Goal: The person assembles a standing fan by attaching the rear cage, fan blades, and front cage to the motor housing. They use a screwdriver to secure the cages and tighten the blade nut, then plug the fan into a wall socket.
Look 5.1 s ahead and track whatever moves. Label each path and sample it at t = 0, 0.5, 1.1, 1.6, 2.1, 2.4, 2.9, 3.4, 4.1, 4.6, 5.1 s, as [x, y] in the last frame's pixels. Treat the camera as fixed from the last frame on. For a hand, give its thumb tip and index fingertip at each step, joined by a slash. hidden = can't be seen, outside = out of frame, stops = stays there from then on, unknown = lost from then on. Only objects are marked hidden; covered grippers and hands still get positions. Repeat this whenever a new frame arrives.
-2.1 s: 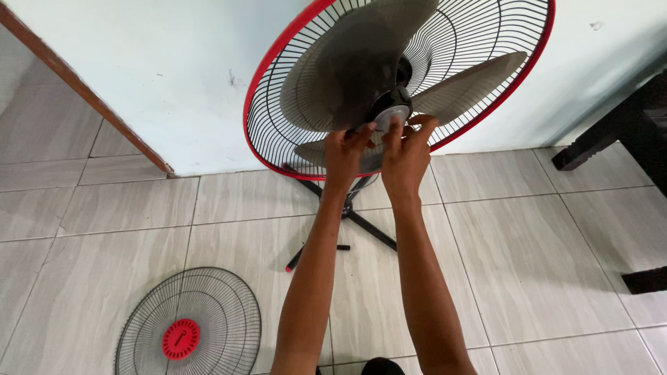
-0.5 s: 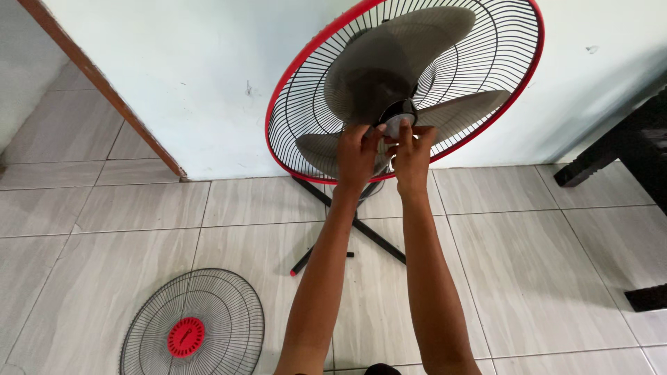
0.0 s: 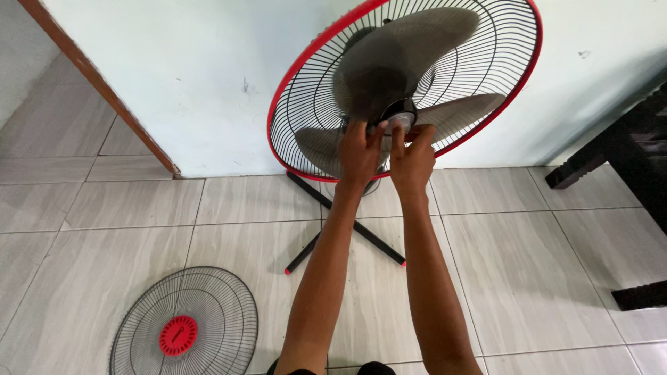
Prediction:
black wire front fan cage with red center: [179, 334] [179, 334] [179, 334] [179, 334] [179, 334] [179, 334] [179, 334] [179, 334] [179, 334] [179, 334] [190, 344]
translucent white blade nut: [400, 123] [399, 124] [398, 125] [397, 124] [396, 123] [397, 121] [387, 124] [393, 141] stops
black standing fan with red rim: [398, 89] [401, 89] [400, 91] [401, 90] [402, 90] [405, 87] [397, 85] [356, 195] stops
left hand: [384, 124]/[376, 112] [383, 117]/[378, 123] [383, 115]/[377, 120] [379, 117]/[375, 118] [377, 116]/[376, 125] [379, 115]/[375, 118] [360, 133]/[361, 128] [237, 254]/[235, 241] outside outside outside
right hand: [397, 122]/[412, 128] [402, 122]/[393, 146] [401, 122]/[389, 149] [396, 124]/[395, 139] [395, 122]/[399, 138] [398, 120]/[392, 141] [395, 133]/[376, 143] [269, 227]/[260, 228] [199, 316]/[204, 313] [223, 318]/[229, 299] [240, 310]/[262, 303]

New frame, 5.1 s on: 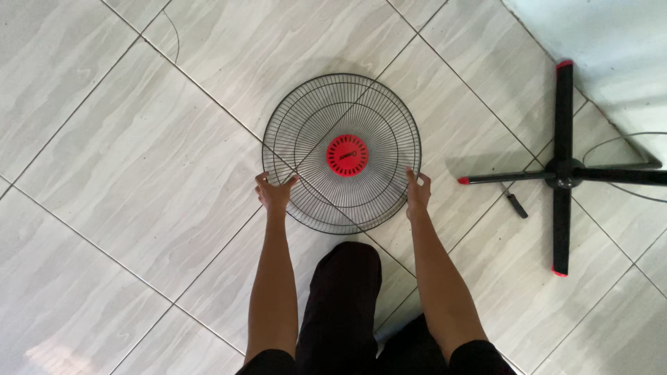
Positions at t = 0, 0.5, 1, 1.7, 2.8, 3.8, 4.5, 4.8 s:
black wire front fan cage with red center: [346, 155] [346, 149] [379, 157] [496, 312] [521, 307] outside outside outside
left hand: [299, 179]/[265, 176] [272, 170]/[276, 190] [299, 186]/[310, 196] [465, 182]/[465, 174] [442, 224]/[435, 191] outside outside outside
right hand: [406, 168]/[420, 173] [422, 189]/[419, 185] [464, 218]/[453, 207] [615, 300]/[591, 295] [603, 358]/[608, 335] outside outside outside

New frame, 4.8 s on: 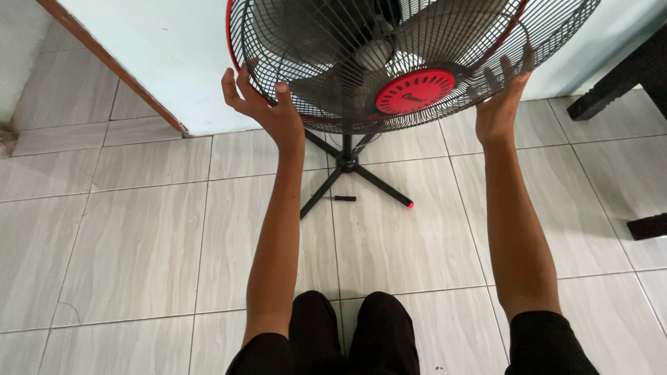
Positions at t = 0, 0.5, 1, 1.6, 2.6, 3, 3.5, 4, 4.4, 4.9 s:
black wire front fan cage with red center: [415, 89] [403, 93] [400, 93] [396, 87] [396, 89] [393, 88] [390, 82] [388, 86] stops
black standing fan with red rim: [367, 26] [367, 26] [367, 26] [367, 26] [367, 26] outside outside outside outside outside
left hand: [280, 83]/[245, 64] [277, 101]/[233, 70] [274, 102]/[236, 71] [272, 94]/[229, 74] [268, 103]/[232, 74] [265, 101]/[227, 76] [259, 99]/[225, 74] [260, 104]/[233, 81] [227, 89]/[242, 83] [223, 86]/[243, 81]
right hand: [528, 78]/[530, 51] [513, 77]/[518, 44] [510, 72]/[515, 42] [508, 64]/[510, 38] [512, 60]/[519, 26] [514, 53]/[514, 22] [519, 44]/[508, 19] [515, 43]/[496, 30] stops

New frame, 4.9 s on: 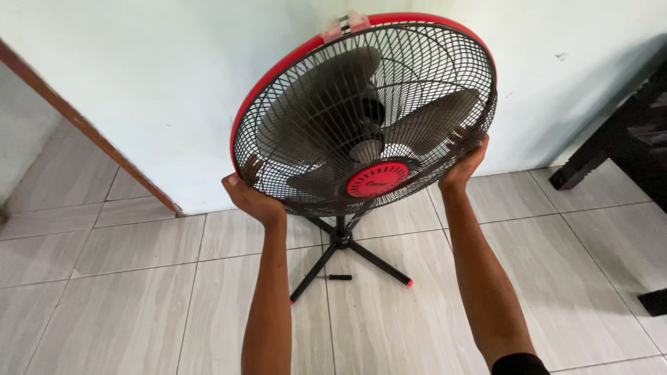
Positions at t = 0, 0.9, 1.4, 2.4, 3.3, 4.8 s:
black standing fan with red rim: [364, 119] [359, 118] [362, 112] [368, 113] [370, 124] [376, 129]
left hand: [230, 179]/[248, 173] [228, 182]/[242, 179] [243, 164]/[235, 148] [287, 155]/[247, 128] [302, 160]/[241, 121] [307, 158]/[251, 125]
right hand: [481, 138]/[467, 127] [501, 55]/[473, 59] [508, 55]/[478, 48] [481, 42]/[471, 47] [432, 59]/[452, 36] [382, 31]/[406, 30]

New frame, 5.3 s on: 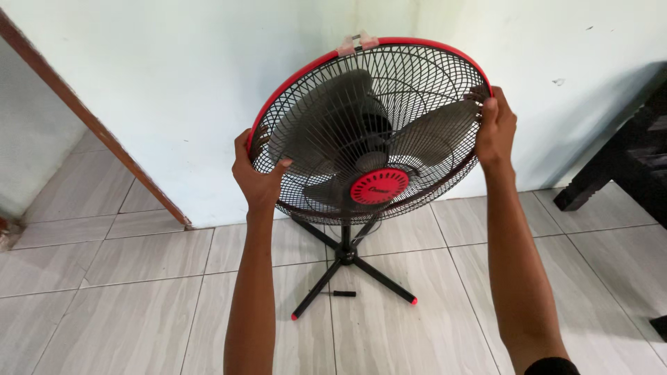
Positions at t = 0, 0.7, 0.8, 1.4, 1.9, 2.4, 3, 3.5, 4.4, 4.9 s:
black wire front fan cage with red center: [378, 183] [381, 178] [382, 179] [378, 184] [380, 189] [381, 191] [403, 191] [390, 173] [360, 165] [355, 205]
black-handled screwdriver: [340, 294] [340, 294] [340, 294] [340, 294] [340, 294] [340, 294] [340, 294] [340, 294] [362, 278] [354, 223]
black standing fan with red rim: [370, 129] [374, 128] [376, 128] [373, 139] [375, 144] [375, 156] [384, 160] [380, 142] [366, 134] [354, 143]
left hand: [297, 158]/[256, 128] [273, 171]/[261, 140] [270, 170]/[269, 148] [258, 191]/[266, 165] [255, 207]/[269, 179] [267, 225]/[283, 203] [311, 234]/[319, 223] [316, 225]/[321, 214] [305, 215]/[301, 202] [324, 227]/[299, 220]
right hand: [493, 92]/[475, 91] [506, 124]/[482, 109] [506, 131]/[479, 119] [487, 165]/[459, 146] [482, 177]/[466, 157] [448, 198]/[442, 186] [357, 241]/[354, 239] [351, 297]/[341, 281] [372, 288]/[372, 284] [372, 222]/[368, 216]

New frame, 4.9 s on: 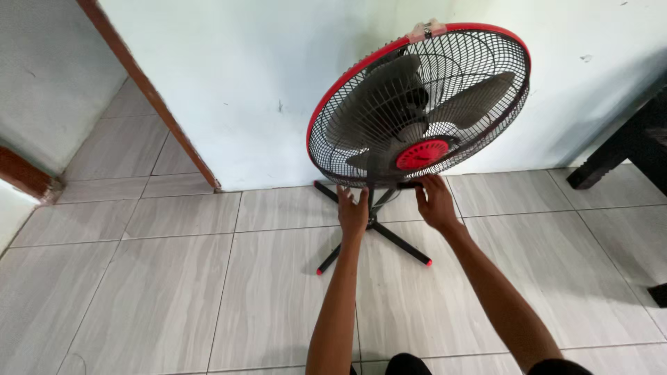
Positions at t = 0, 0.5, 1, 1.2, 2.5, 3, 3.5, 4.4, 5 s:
black-handled screwdriver: [406, 185] [465, 100] [510, 31] [505, 31] [495, 35] [491, 50] stops
black standing fan with red rim: [412, 104] [412, 104] [417, 115] [416, 115] [418, 121] stops
left hand: [367, 190]/[339, 182] [373, 135]/[366, 133] [448, 44]/[438, 28] [441, 44]/[439, 26] [437, 54]/[442, 40] [438, 65]/[441, 54] [440, 67]/[441, 55] [442, 63]/[443, 52] [439, 63]/[441, 49]
right hand: [418, 187]/[414, 181] [488, 105]/[477, 97] [541, 35]/[532, 23] [539, 36]/[526, 27] [509, 36]/[513, 28] [508, 52]/[509, 43] [514, 43]/[511, 44] [521, 43]/[519, 48] [522, 22]/[515, 44]

